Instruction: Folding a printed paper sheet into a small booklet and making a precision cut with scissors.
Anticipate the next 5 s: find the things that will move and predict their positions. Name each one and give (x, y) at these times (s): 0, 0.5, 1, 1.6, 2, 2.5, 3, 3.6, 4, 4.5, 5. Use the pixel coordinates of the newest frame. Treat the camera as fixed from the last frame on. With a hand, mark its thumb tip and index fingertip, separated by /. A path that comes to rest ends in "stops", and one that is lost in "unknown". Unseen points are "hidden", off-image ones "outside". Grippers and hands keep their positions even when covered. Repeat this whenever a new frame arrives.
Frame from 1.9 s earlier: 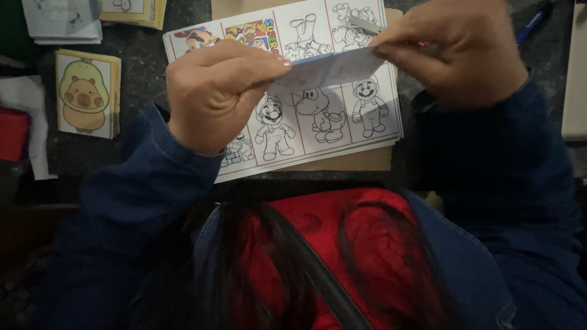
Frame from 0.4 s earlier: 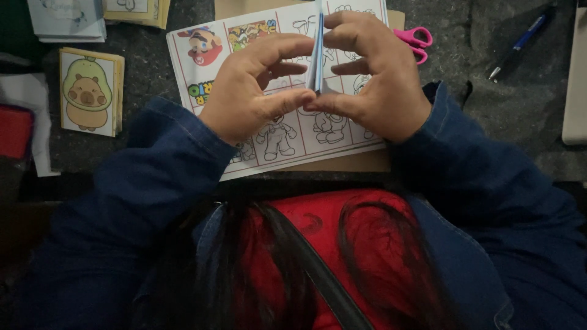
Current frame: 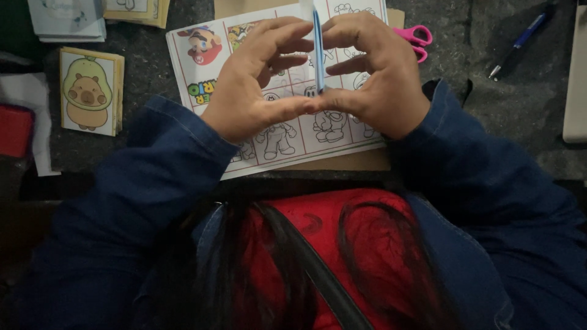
blue printed paper booklet: (317, 50) (315, 54) (308, 51) (318, 50) (316, 51) (316, 55) (316, 55) (310, 103) (323, 67) (324, 68) (311, 49)
left hand: (313, 105)/(308, 29) (295, 85)/(313, 40) (303, 96)/(301, 27) (297, 75)/(311, 43) (284, 69)/(305, 46) (280, 68)/(298, 45) (283, 70)/(300, 43) (298, 71)/(299, 64) (285, 44)/(287, 37) (301, 64)/(304, 65) (290, 58)/(296, 49)
right hand: (311, 109)/(326, 48) (319, 101)/(330, 38) (329, 80)/(325, 55) (349, 58)/(341, 52) (357, 36)/(366, 30) (367, 32)/(385, 4) (372, 38)/(374, 25) (349, 63)/(353, 52) (337, 72)/(331, 47) (324, 72)/(316, 57) (345, 52)/(343, 49)

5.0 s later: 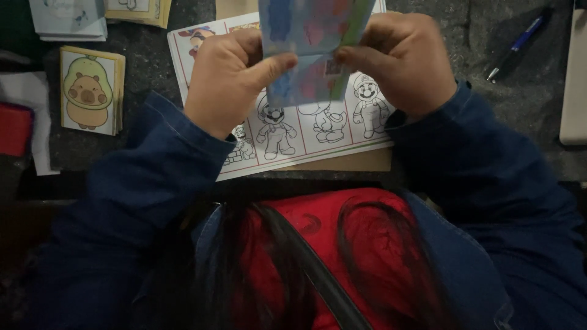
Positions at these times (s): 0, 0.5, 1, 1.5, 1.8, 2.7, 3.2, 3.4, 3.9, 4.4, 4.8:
blue printed paper booklet: (310, 50) (315, 82) (315, 70) (323, 73) (315, 81) (324, 71) (326, 75) (325, 77) (326, 80) (327, 71) (328, 70)
left hand: (289, 59)/(294, 51) (282, 90)/(289, 87) (306, 80)/(288, 34) (307, 113)/(310, 56) (316, 109)/(306, 55) (303, 87)/(299, 65) (303, 93)/(300, 72) (303, 95)/(299, 78) (302, 100)/(299, 83) (301, 86)/(295, 73) (298, 82)/(292, 76)
right hand: (343, 54)/(341, 50) (347, 89)/(348, 85) (334, 77)/(338, 57) (333, 83)/(345, 37) (331, 92)/(322, 61) (327, 83)/(330, 71) (328, 92)/(326, 72) (328, 92)/(326, 76) (332, 93)/(328, 75) (337, 76)/(337, 67) (331, 79)/(338, 68)

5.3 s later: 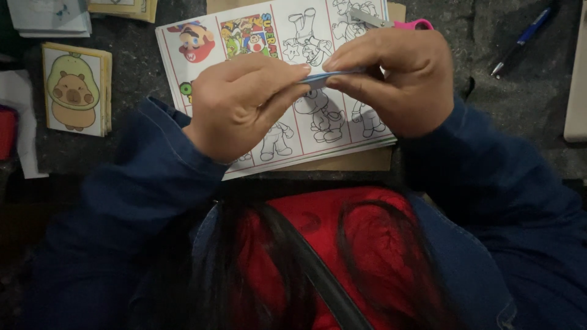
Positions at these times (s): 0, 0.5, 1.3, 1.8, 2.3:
blue printed paper booklet: (323, 77) (320, 84) (262, 34) (300, 28) (306, 32)
left hand: (301, 87)/(301, 71) (303, 88)/(303, 80) (207, 2)/(215, 16) (247, 19)/(254, 17) (266, 38)/(282, 29)
right hand: (333, 82)/(338, 75) (325, 93)/(330, 82) (326, 56)/(330, 52) (332, 40)/(337, 44) (341, 56)/(329, 41)

